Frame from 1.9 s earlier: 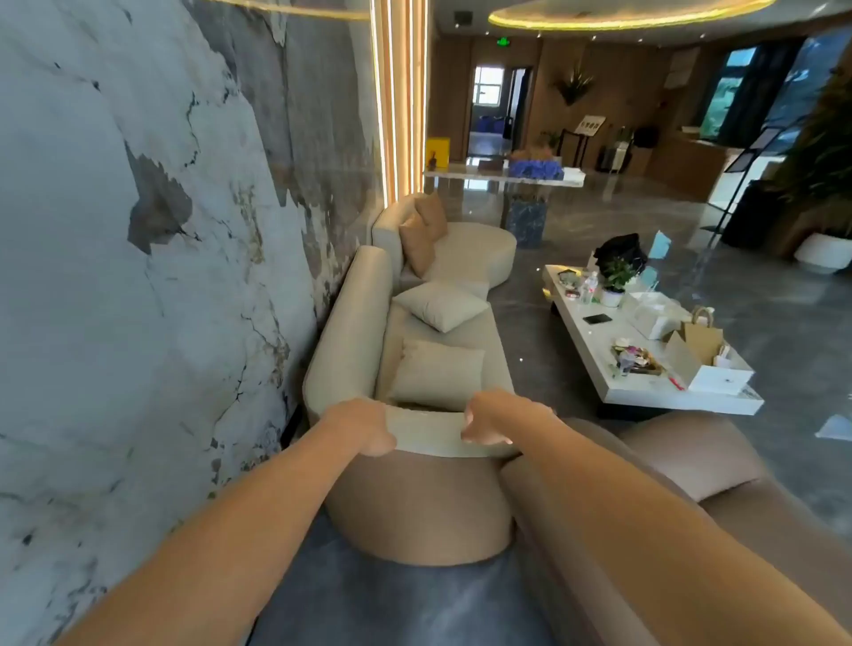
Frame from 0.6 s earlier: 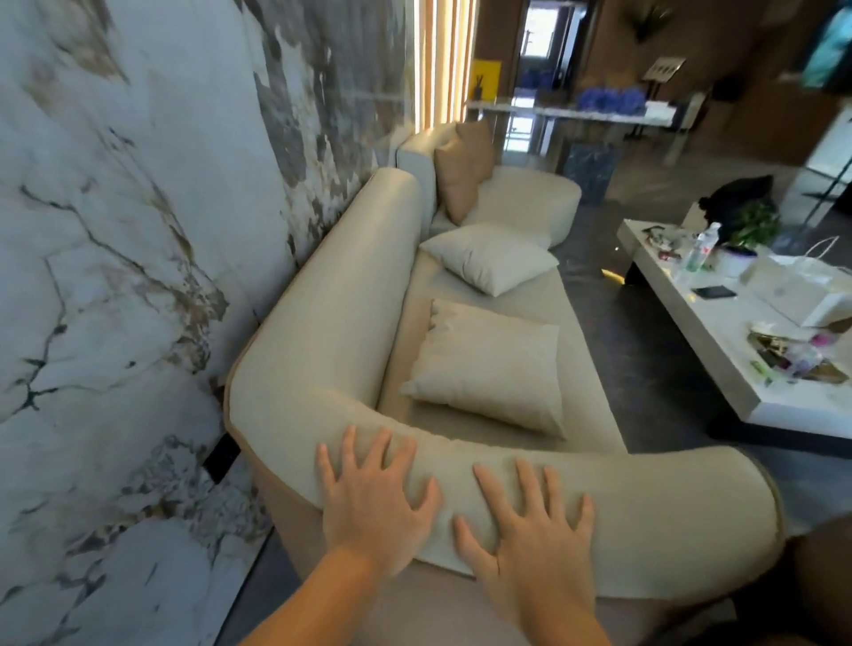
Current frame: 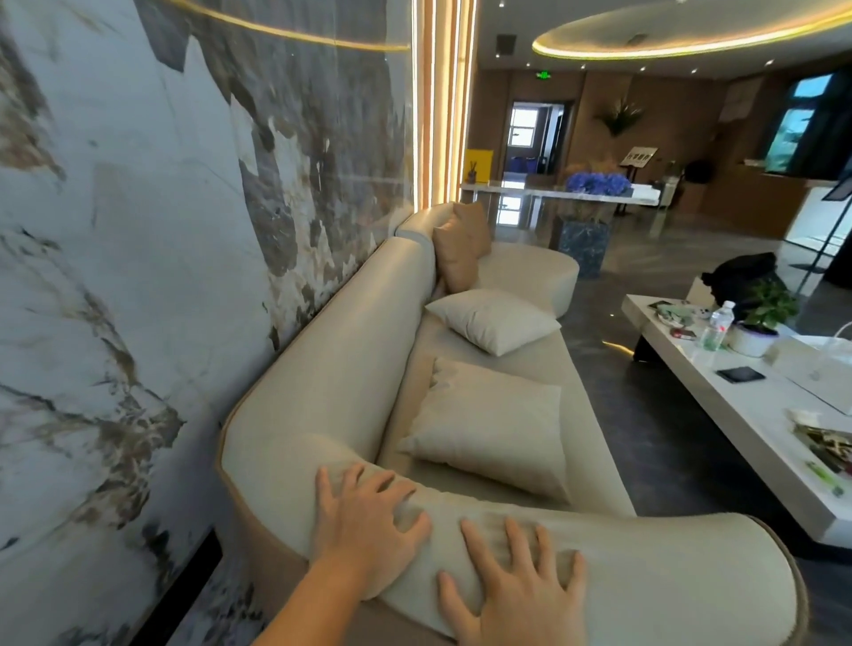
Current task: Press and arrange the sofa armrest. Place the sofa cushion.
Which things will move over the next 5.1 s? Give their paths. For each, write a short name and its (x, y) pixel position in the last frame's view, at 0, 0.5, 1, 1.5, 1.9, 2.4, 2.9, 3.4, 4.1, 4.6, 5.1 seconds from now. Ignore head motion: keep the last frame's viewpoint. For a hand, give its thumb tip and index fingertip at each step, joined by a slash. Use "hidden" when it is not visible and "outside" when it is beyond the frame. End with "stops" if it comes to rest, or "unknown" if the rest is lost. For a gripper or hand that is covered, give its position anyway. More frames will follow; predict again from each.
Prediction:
beige curved sofa section: (459, 433) (442, 411) (445, 413) (438, 367) stops
plain cream square cushion: (490, 424) (490, 424) (490, 424) (490, 424) (490, 424) (490, 424) (490, 424) (478, 428) (362, 410) (366, 449) (366, 449)
left hand: (427, 512)/(415, 482) (405, 457)/(399, 435) (404, 460)/(397, 436) (420, 469)/(396, 451) (422, 468)/(399, 448) (428, 453)/(397, 450) (452, 414)/(411, 446) (459, 400)/(451, 444) (397, 379)/(391, 419) (464, 299)/(464, 302) (478, 295)/(463, 313)
right hand: (431, 600)/(452, 562) (408, 523)/(430, 497) (426, 510)/(438, 469) (470, 512)/(439, 496) (490, 426)/(490, 444) (529, 497)/(492, 478) (510, 423)/(485, 425) (470, 369)/(467, 361) (420, 332)/(412, 333) (470, 295)/(465, 297) (497, 288)/(496, 298)

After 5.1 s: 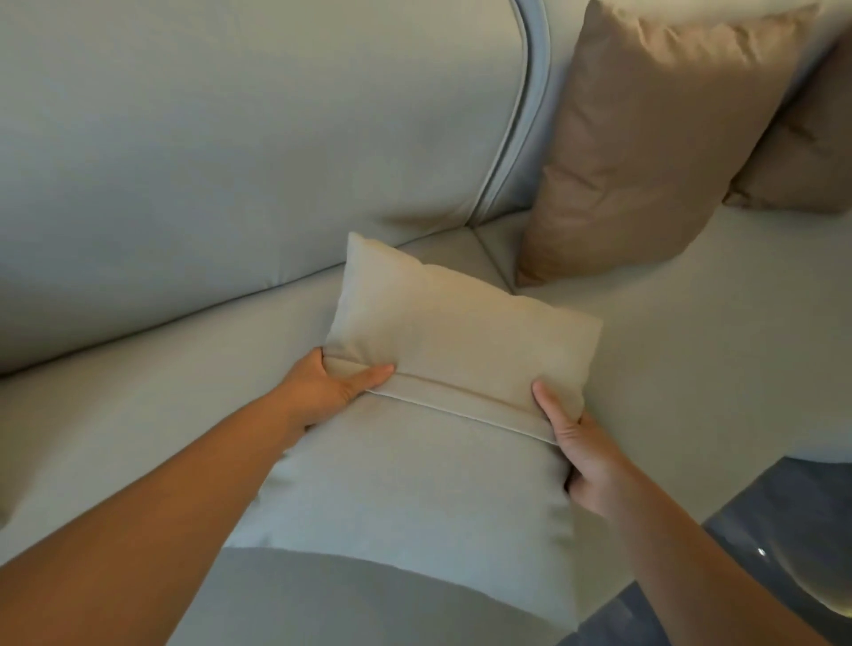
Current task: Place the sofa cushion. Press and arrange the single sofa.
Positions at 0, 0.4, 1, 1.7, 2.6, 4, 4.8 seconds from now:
cream cushion with seam flap: (433, 426) (156, 206) hidden hidden hidden hidden hidden
left hand: (396, 365)/(352, 354) (115, 328)/(29, 272) unknown
right hand: (525, 387)/(525, 390) (361, 288)/(381, 233) unknown

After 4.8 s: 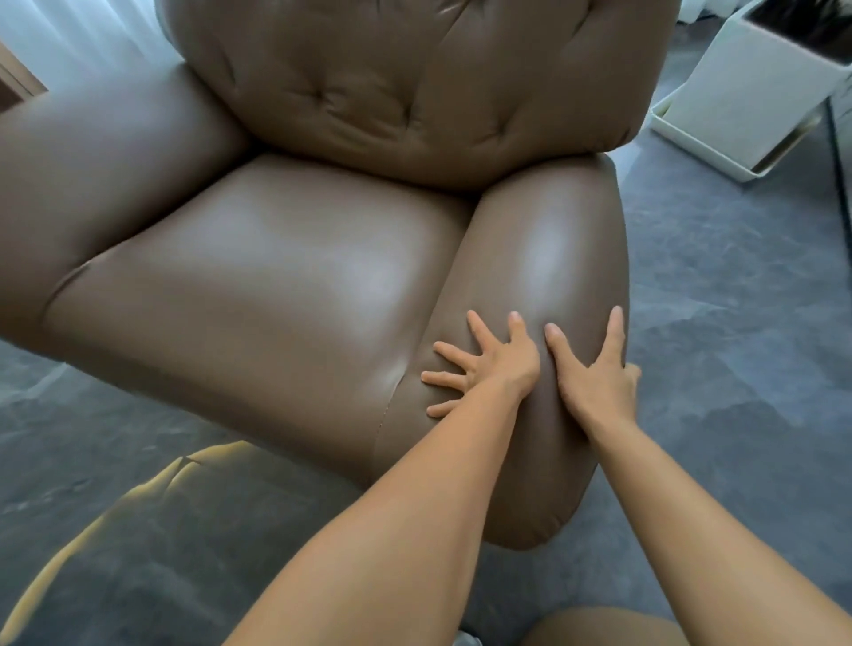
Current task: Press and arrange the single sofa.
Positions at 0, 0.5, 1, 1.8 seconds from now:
brown tufted leather armchair: (346, 226) (311, 244) (292, 223) (255, 239)
left hand: (514, 315)/(467, 313) (457, 391)/(446, 388) (120, 382)/(93, 335) (257, 391)/(232, 351)
right hand: (550, 327)/(622, 304) (580, 331)/(630, 294) (506, 312)/(529, 273) (317, 388)/(343, 350)

